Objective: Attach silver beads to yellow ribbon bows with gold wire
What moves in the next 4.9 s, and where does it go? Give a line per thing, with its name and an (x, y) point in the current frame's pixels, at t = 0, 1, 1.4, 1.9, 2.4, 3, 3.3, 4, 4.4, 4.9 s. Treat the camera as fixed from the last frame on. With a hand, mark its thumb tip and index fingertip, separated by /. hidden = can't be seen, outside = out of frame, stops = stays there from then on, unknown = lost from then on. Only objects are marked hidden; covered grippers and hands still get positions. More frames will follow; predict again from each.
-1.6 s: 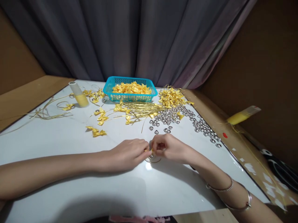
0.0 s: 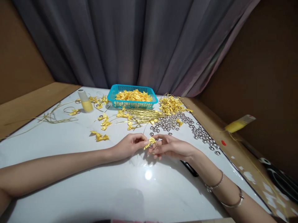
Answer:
yellow ribbon bow with gold loop and silver bead: (150, 142) (149, 147) (149, 149) (149, 148) (148, 146) (149, 147) stops
needle with thin yellow thread: hidden (156, 142) (155, 141) hidden hidden (173, 131) (168, 130) (156, 151) (152, 143) (154, 143)
left hand: (149, 142)/(148, 147) (149, 147)/(146, 151) (149, 149)/(146, 153) (148, 148)/(145, 153) (148, 146)/(146, 150) (148, 147)/(145, 151) (149, 148)/(145, 152) (148, 147)/(145, 151) (149, 149)/(146, 154) (149, 147)/(147, 150)
right hand: (154, 153)/(151, 140) (156, 140)/(161, 145) (155, 138)/(155, 141) (152, 151)/(153, 150) (151, 149)/(151, 151) (173, 133)/(176, 136) (169, 131)/(170, 126) (154, 152)/(160, 157) (152, 143)/(153, 150) (151, 144)/(158, 148)

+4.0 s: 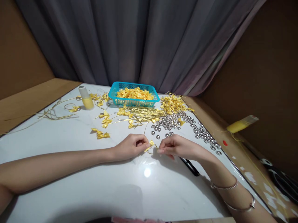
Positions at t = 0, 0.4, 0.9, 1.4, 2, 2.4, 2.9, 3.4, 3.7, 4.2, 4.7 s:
yellow ribbon bow with gold loop and silver bead: (150, 146) (152, 148) (152, 146) (152, 141) (151, 141) (144, 128) (133, 118) (132, 114) (132, 113) (144, 122) (151, 133)
needle with thin yellow thread: (157, 150) (154, 142) (155, 142) (157, 146) (150, 151) (156, 141) (159, 178) (147, 164) (149, 164) (155, 137) (158, 138)
left hand: (150, 146)/(146, 150) (151, 148)/(148, 152) (151, 146)/(149, 149) (150, 140)/(149, 145) (150, 139)/(148, 144) (144, 127)/(143, 131) (137, 114)/(136, 117) (134, 111)/(133, 114) (134, 111)/(133, 114) (143, 121)/(142, 126) (149, 131)/(147, 137)
right hand: (156, 151)/(162, 156) (153, 141)/(155, 149) (153, 143)/(160, 147) (157, 146)/(159, 150) (149, 150)/(154, 158) (157, 145)/(153, 139) (168, 168)/(158, 176) (170, 165)/(147, 157) (163, 162)/(149, 158) (162, 135)/(158, 142) (161, 140)/(162, 147)

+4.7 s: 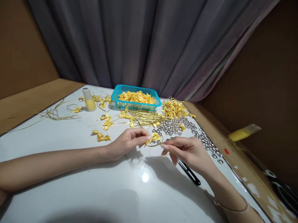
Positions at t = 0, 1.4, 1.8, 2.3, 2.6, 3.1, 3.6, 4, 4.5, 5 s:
yellow ribbon bow with gold loop and silver bead: (153, 138) (156, 142) (156, 143) (156, 145) (156, 147) (155, 155) (154, 158) (153, 160) (154, 156) (154, 148)
needle with thin yellow thread: (160, 144) (162, 149) (162, 150) (161, 151) (161, 152) (161, 157) (163, 161) (162, 161) (159, 159) (155, 159)
left hand: (151, 137)/(148, 143) (155, 142)/(152, 147) (155, 142)/(152, 147) (154, 144)/(151, 149) (154, 146)/(152, 150) (153, 153)/(151, 157) (153, 156)/(152, 160) (152, 158)/(151, 162) (154, 154)/(152, 157) (152, 147)/(151, 151)
right hand: (163, 146)/(163, 153) (166, 151)/(163, 162) (166, 151)/(164, 163) (164, 152)/(164, 165) (165, 155)/(165, 165) (166, 161)/(165, 170) (168, 163)/(165, 171) (167, 164)/(163, 170) (160, 160)/(162, 169) (159, 158)/(156, 164)

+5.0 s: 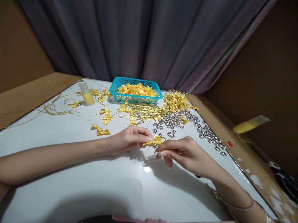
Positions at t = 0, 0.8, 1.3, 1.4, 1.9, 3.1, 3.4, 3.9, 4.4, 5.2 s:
yellow ribbon bow with gold loop and silver bead: (155, 141) (154, 150) (150, 154) (150, 154) (151, 154) (153, 156) (153, 159) (153, 159) (153, 160) (153, 162)
needle with thin yellow thread: (156, 153) (160, 146) hidden hidden hidden hidden (156, 138) (180, 127) (205, 125) (234, 121)
left hand: (153, 140)/(151, 144) (154, 150)/(151, 154) (153, 153)/(145, 156) (152, 152)/(147, 156) (152, 151)/(151, 155) (153, 152)/(153, 155) (154, 157)/(149, 159) (153, 159)/(149, 161) (153, 160)/(149, 162) (152, 162)/(148, 164)
right hand: (160, 151)/(157, 158) (161, 146)/(162, 147) (152, 151)/(154, 156) (150, 151)/(155, 155) (153, 147)/(157, 157) (152, 145)/(159, 155) (158, 140)/(164, 151) (181, 129)/(186, 145) (206, 119)/(208, 137) (235, 109)/(238, 129)

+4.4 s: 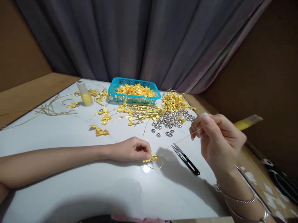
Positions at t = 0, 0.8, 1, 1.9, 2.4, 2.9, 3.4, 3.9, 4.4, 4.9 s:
yellow ribbon bow with gold loop and silver bead: (152, 159) (151, 161) (151, 161) (153, 157) (155, 155) (155, 154) (154, 150) (152, 148) stops
needle with thin yellow thread: (201, 124) (227, 119) (227, 120) hidden hidden hidden (157, 144) (214, 160) (158, 153) (155, 157)
left hand: (152, 159)/(148, 161) (151, 161)/(147, 163) (149, 161)/(146, 164) (152, 157)/(149, 159) (153, 159)/(148, 160) (153, 156)/(150, 160) (152, 151)/(150, 156) (151, 150)/(148, 154) stops
right hand: (202, 118)/(203, 135) (228, 108)/(231, 128) (229, 109)/(233, 128) (157, 158)/(165, 166) (161, 157)/(171, 165) (162, 157)/(170, 165) (161, 145)/(163, 153) (238, 146)/(224, 152) (162, 156)/(156, 158) (159, 158)/(155, 166)

